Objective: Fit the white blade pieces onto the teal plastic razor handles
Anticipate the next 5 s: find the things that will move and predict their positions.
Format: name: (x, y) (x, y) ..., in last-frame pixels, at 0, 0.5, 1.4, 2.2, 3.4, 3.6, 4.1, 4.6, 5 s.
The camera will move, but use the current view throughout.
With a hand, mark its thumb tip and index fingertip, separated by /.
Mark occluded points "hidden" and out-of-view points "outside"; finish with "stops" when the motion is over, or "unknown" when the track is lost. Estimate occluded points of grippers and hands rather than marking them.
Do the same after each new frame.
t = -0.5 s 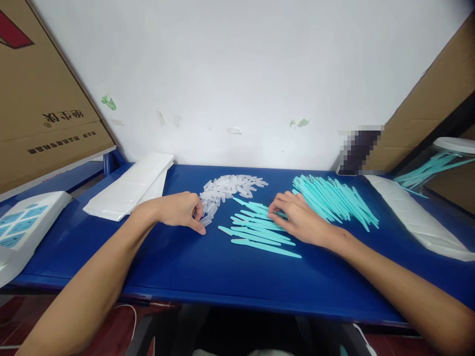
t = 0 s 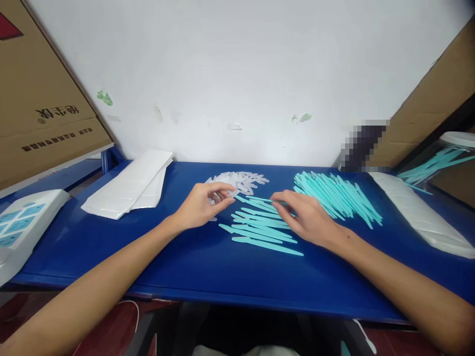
teal razor handle: hidden hidden hidden hidden (271, 207) (275, 190) (260, 205) (266, 201) (265, 202)
translucent white blade cap: (231, 196) (237, 192) (242, 193) (244, 193) hidden hidden hidden hidden hidden
translucent white blade cap: hidden hidden hidden hidden (216, 219) (224, 194) (239, 207) hidden hidden
left hand: (236, 200)/(236, 195) (239, 192)/(233, 191) (240, 194)/(234, 194) (242, 194)/(235, 194) (217, 222)/(211, 222) (227, 197)/(223, 201) (240, 209)/(238, 211) (235, 203)/(227, 206) (233, 203)/(231, 205)
right hand: (278, 207)/(269, 202) (276, 204)/(269, 199) (276, 202)/(270, 198) (277, 202)/(272, 198) (278, 208)/(282, 212) (281, 196)/(276, 194) (276, 208)/(264, 204) (274, 205)/(266, 201) (272, 212)/(276, 216)

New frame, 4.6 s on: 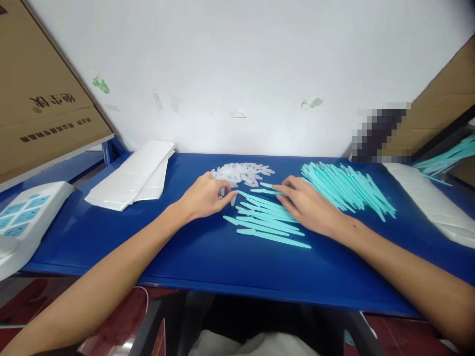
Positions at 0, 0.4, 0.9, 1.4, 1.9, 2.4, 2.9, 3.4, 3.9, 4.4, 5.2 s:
teal razor handle: hidden (268, 201) (265, 186) (269, 185) (271, 193) (272, 193) hidden hidden hidden hidden hidden
teal razor handle: hidden hidden hidden hidden hidden (275, 208) (272, 187) (268, 191) (270, 192) (273, 202) hidden
teal razor handle: hidden hidden hidden hidden hidden hidden hidden hidden hidden (268, 211) (266, 195)
translucent white blade cap: hidden (235, 194) (233, 183) (235, 180) hidden hidden hidden hidden hidden hidden hidden
translucent white blade cap: hidden hidden hidden hidden hidden (223, 199) (239, 177) (243, 181) (248, 188) hidden hidden
left hand: (240, 194)/(231, 198) (237, 195)/(235, 196) (236, 173)/(233, 172) (238, 174)/(233, 180) (237, 194)/(239, 191) (222, 202)/(222, 203) (239, 177)/(235, 173) (242, 181)/(236, 180) (250, 190)/(247, 187) (220, 189)/(224, 186) (234, 194)/(238, 195)
right hand: (280, 197)/(271, 192) (277, 203)/(281, 207) (286, 192)/(274, 185) (289, 190)/(270, 179) (282, 196)/(278, 196) (282, 210)/(287, 214) (282, 197)/(278, 198) (282, 197)/(276, 198) (279, 199)/(276, 202) (279, 213)/(279, 214) (283, 199)/(279, 201)

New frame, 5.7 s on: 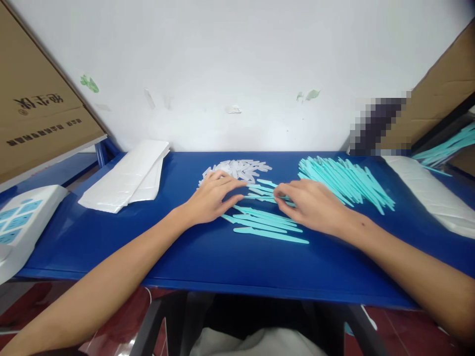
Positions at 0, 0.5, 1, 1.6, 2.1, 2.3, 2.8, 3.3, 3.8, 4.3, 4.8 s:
teal razor handle: hidden (266, 212) (270, 195) (265, 196) (270, 186) (271, 184) (266, 195) hidden hidden hidden hidden
teal razor handle: hidden hidden hidden hidden hidden hidden hidden (264, 218) (267, 204) (265, 186) (267, 186)
translucent white blade cap: hidden (230, 189) (239, 180) (233, 177) (229, 175) (233, 177) (242, 193) hidden hidden hidden hidden
left hand: (240, 196)/(246, 189) (228, 191)/(229, 193) (236, 182)/(239, 178) (234, 178)/(229, 176) (230, 175)/(225, 173) (232, 177)/(226, 176) (240, 196)/(242, 191) (231, 193)/(234, 195) (234, 189)/(240, 179) (235, 184)/(235, 172) (237, 185)/(237, 175)
right hand: (279, 199)/(279, 202) (277, 215)/(280, 218) (279, 200)/(281, 205) (276, 200)/(276, 205) (282, 192)/(279, 195) (284, 190)/(281, 192) (279, 199)/(278, 203) (276, 218)/(284, 225) (283, 208)/(285, 210) (284, 191)/(283, 191) (285, 190)/(283, 191)

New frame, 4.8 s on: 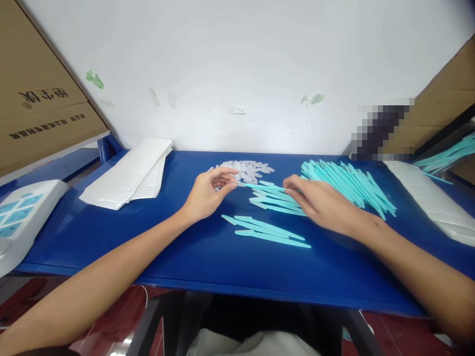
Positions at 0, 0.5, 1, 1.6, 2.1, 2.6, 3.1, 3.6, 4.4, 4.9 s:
teal razor handle: (255, 227) (255, 227) (255, 227) (255, 227) (255, 227) (255, 227) (255, 227) (259, 223) (269, 187) hidden
teal razor handle: (269, 226) (269, 226) (269, 226) (271, 217) (273, 203) (272, 189) hidden hidden hidden hidden
translucent white blade cap: hidden hidden (229, 195) (239, 191) (240, 188) (243, 187) hidden hidden hidden hidden
left hand: (239, 186)/(239, 176) (221, 188)/(222, 186) (226, 194)/(232, 193) (235, 192)/(234, 193) (237, 191)/(240, 190) (240, 187)/(242, 188) (217, 188)/(218, 185) (227, 191)/(228, 191) (233, 184)/(236, 184) (214, 186)/(220, 185)
right hand: (287, 192)/(285, 193) (284, 201)/(288, 203) (275, 223)/(283, 227) (280, 223)/(281, 225) (280, 212)/(282, 217) (285, 198)/(282, 198) (281, 200)/(285, 200) (273, 227)/(274, 226) (288, 194)/(287, 195) (291, 198)/(294, 202)

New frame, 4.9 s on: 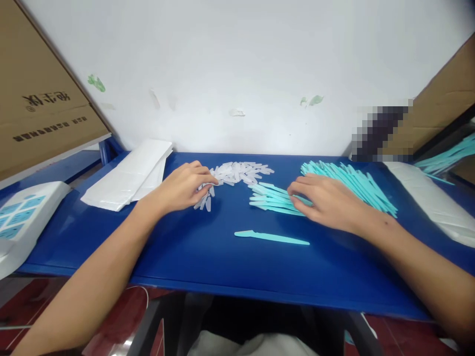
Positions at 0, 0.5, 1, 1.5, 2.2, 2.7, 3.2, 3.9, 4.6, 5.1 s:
teal razor handle: (272, 237) (268, 225) (272, 200) (276, 191) hidden hidden hidden hidden hidden hidden
translucent white blade cap: hidden (223, 204) (236, 184) (235, 182) hidden hidden hidden hidden hidden hidden
bunch of capped teal razors: hidden hidden hidden hidden (276, 198) (275, 198) (277, 186) (281, 181) hidden hidden
white padded mailer: (127, 174) (127, 174) (127, 174) (127, 174) (127, 174) (127, 174) (127, 174) (124, 119) (191, 164) (471, 48)
left hand: (215, 188)/(221, 186) (222, 204)/(222, 205) (236, 186)/(234, 184) (237, 180)/(230, 179) (245, 189)/(237, 197) (217, 168)/(207, 186) (141, 147)/(131, 156) (127, 133)/(123, 132) (229, 183)/(242, 173) (338, 102)/(417, 105)
right hand: (292, 199)/(295, 203) (276, 227)/(283, 232) (282, 202)/(275, 201) (287, 195)/(278, 192) (279, 204)/(275, 190) (279, 211)/(282, 205) (268, 194)/(272, 191) (265, 195)/(272, 196) (272, 215)/(264, 197) (379, 31)/(374, 52)

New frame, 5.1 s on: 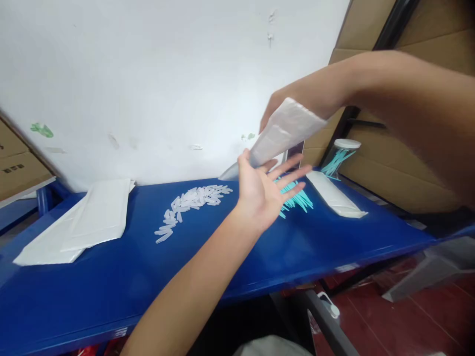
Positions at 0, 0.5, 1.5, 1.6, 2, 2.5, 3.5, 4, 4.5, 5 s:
white padded mailer: (276, 136) (341, 157) (325, 194) stops
bunch of teal razor handles: hidden hidden (271, 200) (268, 200) (249, 223) (234, 230) (225, 231) (227, 229) (224, 229) (226, 233)
left hand: (247, 150)/(282, 151) (225, 207)/(233, 203) (179, 201)/(182, 202) (186, 204)/(182, 214) (200, 216)/(203, 214) (220, 245)/(226, 240) (212, 233)/(211, 236) (217, 242)/(213, 236) (216, 236)/(220, 215) (205, 222)/(212, 220)
right hand: (256, 118)/(259, 125) (349, 142)/(344, 147) (264, 205)/(274, 202) (263, 205)/(273, 204) (258, 230)/(265, 221) (240, 228)/(247, 224) (234, 228)/(243, 226) (237, 228)/(243, 221) (228, 231)/(224, 217) (230, 231)/(226, 227)

